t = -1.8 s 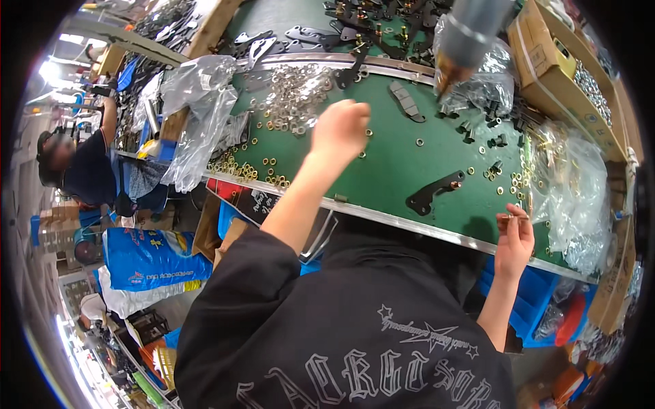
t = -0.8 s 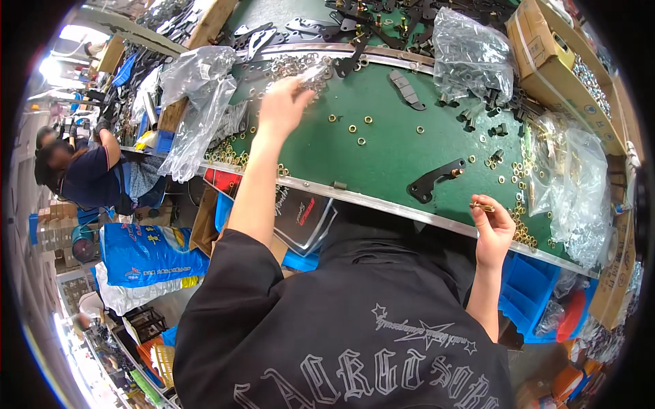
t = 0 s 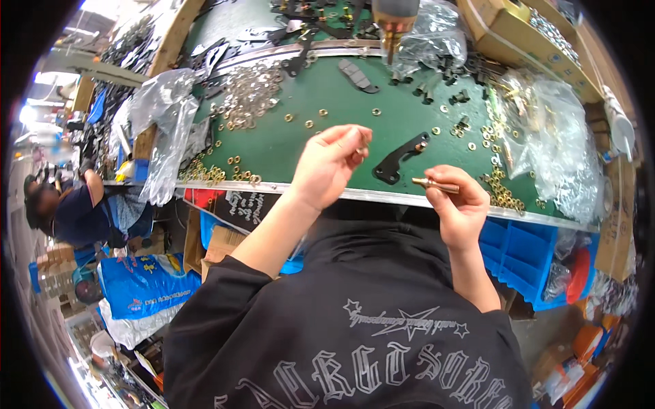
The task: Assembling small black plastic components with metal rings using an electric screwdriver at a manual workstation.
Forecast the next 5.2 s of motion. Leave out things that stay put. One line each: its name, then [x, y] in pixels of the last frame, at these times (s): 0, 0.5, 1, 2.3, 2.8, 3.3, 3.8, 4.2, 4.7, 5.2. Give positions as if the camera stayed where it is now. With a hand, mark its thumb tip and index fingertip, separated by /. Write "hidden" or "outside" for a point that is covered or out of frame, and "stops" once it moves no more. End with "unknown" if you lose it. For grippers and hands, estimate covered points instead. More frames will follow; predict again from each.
black curved bracket: [399, 156] [399, 156] [399, 156] [399, 156] [396, 171] [440, 197] [417, 172] [414, 175] [415, 181] [412, 185]
brass guide pin: [436, 185] [424, 183] [427, 188] [420, 189] [448, 154] [478, 155] [466, 155] [432, 192] [426, 188] [433, 185]
silver washer: [363, 151] [413, 181] [417, 184] [415, 188] [448, 152] [479, 153] [468, 153] [431, 191] [423, 188] [424, 186]
left hand: [351, 133]/[362, 131] [403, 176]/[403, 169] [411, 183]/[416, 175] [411, 193]/[418, 177] [421, 154]/[432, 145] [428, 180]/[421, 176] [419, 171]/[417, 170] [413, 163]/[415, 176] [413, 171]/[417, 181] [405, 169]/[416, 181]
right hand: [431, 189]/[434, 175] [422, 186]/[422, 174] [422, 188]/[428, 177] [421, 193]/[414, 181] [455, 157]/[451, 146] [489, 167]/[479, 151] [471, 163]/[465, 148] [439, 188]/[428, 176] [437, 188]/[424, 192] [441, 179]/[430, 187]

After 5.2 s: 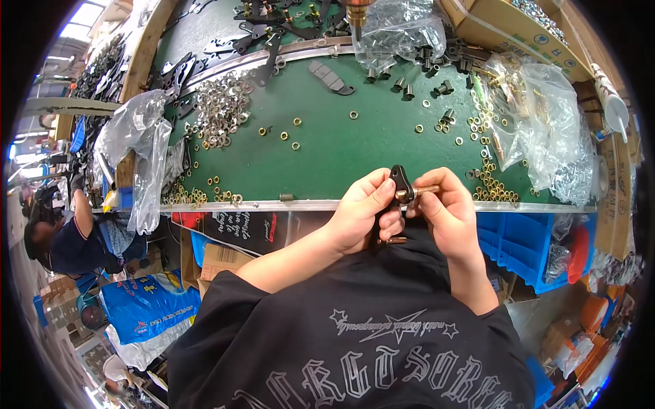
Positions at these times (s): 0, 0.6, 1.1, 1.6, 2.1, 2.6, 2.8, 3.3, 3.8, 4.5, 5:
black curved bracket: [397, 190] [400, 194] [390, 189] [384, 189] [368, 155] [370, 156] [371, 156] [371, 155] [371, 152] stops
brass guide pin: [420, 191] [412, 210] [412, 197] [402, 196] [388, 148] [387, 150] [388, 148] [389, 149] hidden hidden hidden
silver washer: [409, 193] [406, 211] [403, 195] hidden hidden hidden hidden hidden hidden hidden hidden
black bolt: hidden hidden hidden hidden hidden hidden hidden [404, 144] [385, 145] stops
left hand: [388, 176]/[401, 187] [395, 187]/[395, 195] [381, 177]/[391, 192] [384, 177]/[390, 190] [374, 143]/[365, 161] [376, 141]/[366, 163] [377, 141]/[365, 163] [377, 141]/[369, 162] stops
right hand: [427, 185]/[416, 192] [422, 199]/[408, 214] [410, 202]/[407, 187] [408, 191]/[404, 180] [391, 154]/[386, 140] [401, 160]/[396, 153] [452, 116]/[455, 110] [407, 144]/[402, 131] [391, 148]/[391, 139] [396, 153]/[393, 137] [389, 148]/[397, 144]

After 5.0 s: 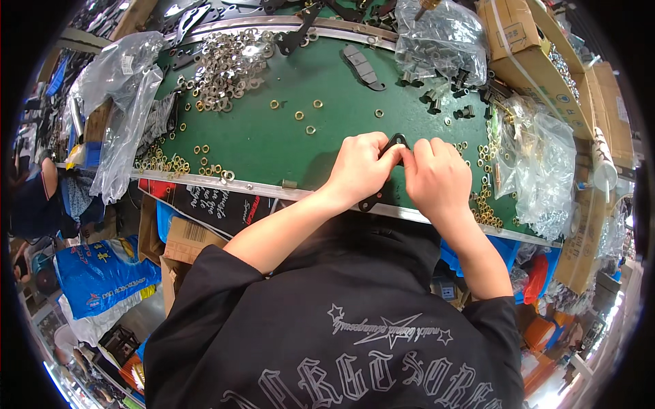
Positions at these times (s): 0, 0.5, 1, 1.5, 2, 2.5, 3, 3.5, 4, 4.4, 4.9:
black curved bracket: [393, 153] [394, 153] [395, 157] [393, 156] [393, 157] [394, 157] [388, 151] [113, 166] hidden hidden hidden
black curved bracket: [297, 36] [297, 36] [297, 36] [297, 36] [297, 36] [297, 36] [297, 36] [297, 36] [297, 36] outside [336, 31]
silver power screwdriver: [427, 5] [427, 5] outside [502, 74] [517, 139] [496, 133] [537, 97] hidden hidden hidden hidden
left hand: [400, 149]/[387, 165] [402, 149]/[385, 165] [406, 148]/[390, 163] [401, 149]/[387, 163] [402, 148]/[386, 162] [402, 148]/[385, 162] [395, 139]/[381, 154] [96, 149]/[107, 151] [92, 52]/[87, 49] [305, 20]/[294, 10] [333, 46]/[332, 32]

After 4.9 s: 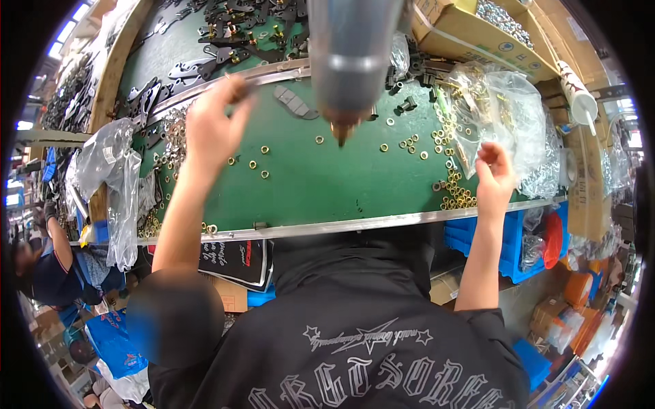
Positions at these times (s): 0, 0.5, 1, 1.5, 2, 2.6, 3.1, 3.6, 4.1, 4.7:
black curved bracket: [243, 92] [343, 165] [338, 169] [338, 169] [338, 169] [338, 169] [338, 169] [338, 169] [340, 165] [355, 184]
brass guide pin: hidden hidden [473, 120] [412, 172] [358, 196] [367, 190] [365, 210] [353, 206] [336, 125] [358, 127]
silver washer: hidden hidden hidden hidden [346, 186] [361, 190] [365, 211] hidden hidden [358, 124]
left hand: [254, 100]/[248, 88] [327, 197]/[338, 190] [233, 160]/[235, 149] [203, 139]/[202, 133] [331, 187]/[338, 175] [351, 199]/[353, 180] [361, 214]/[355, 204] [346, 210]/[341, 200] [343, 193]/[334, 177] [348, 212]/[344, 202]
right hand: [482, 160]/[486, 146] [459, 97]/[453, 85] [472, 125]/[467, 115] [412, 179]/[404, 167] [353, 200]/[359, 187] [370, 198]/[373, 189] [375, 196]/[369, 213] [357, 198]/[348, 200] [336, 124]/[341, 120] [366, 125]/[353, 128]

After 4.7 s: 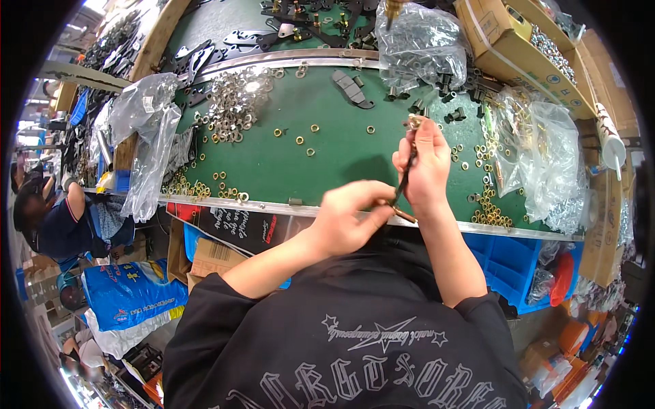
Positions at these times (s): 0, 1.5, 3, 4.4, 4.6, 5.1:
black curved bracket: [405, 176] [393, 191] [370, 180] stops
brass guide pin: [413, 124] [405, 192] [390, 161] hidden hidden hidden
silver washer: [413, 122] [401, 192] hidden hidden hidden hidden
left hand: [389, 204]/[386, 194] [388, 190]/[399, 196] [378, 160]/[370, 170] [386, 160]/[375, 171] [383, 161]/[376, 172] unknown
right hand: [422, 123]/[407, 125] [421, 184]/[408, 200] [389, 173]/[388, 165] [387, 151]/[403, 156] [390, 153]/[402, 156] [394, 160]/[394, 150]

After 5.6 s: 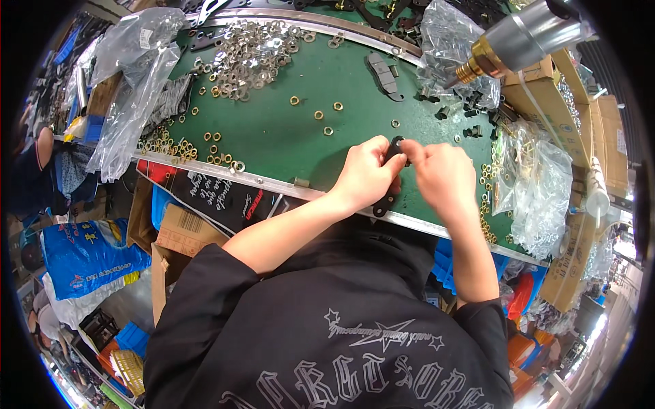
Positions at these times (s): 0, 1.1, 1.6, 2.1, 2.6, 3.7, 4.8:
black curved bracket: [392, 172] [395, 170] [394, 169] [394, 169] [399, 164] [117, 139] hidden
silver power screwdriver: [523, 39] [533, 150] [528, 154] [524, 157] [517, 127] [543, 19] [543, 19]
left hand: [404, 158]/[391, 167] [406, 159]/[389, 167] [405, 159]/[392, 168] [405, 159]/[393, 167] [409, 155]/[399, 163] [93, 125]/[108, 124] [373, 2]/outside
right hand: [419, 141]/[434, 156] [500, 132]/[525, 89] [492, 140]/[523, 99] [483, 144]/[511, 96] [468, 121]/[500, 72] [463, 162]/[483, 148] [454, 157]/[457, 149]

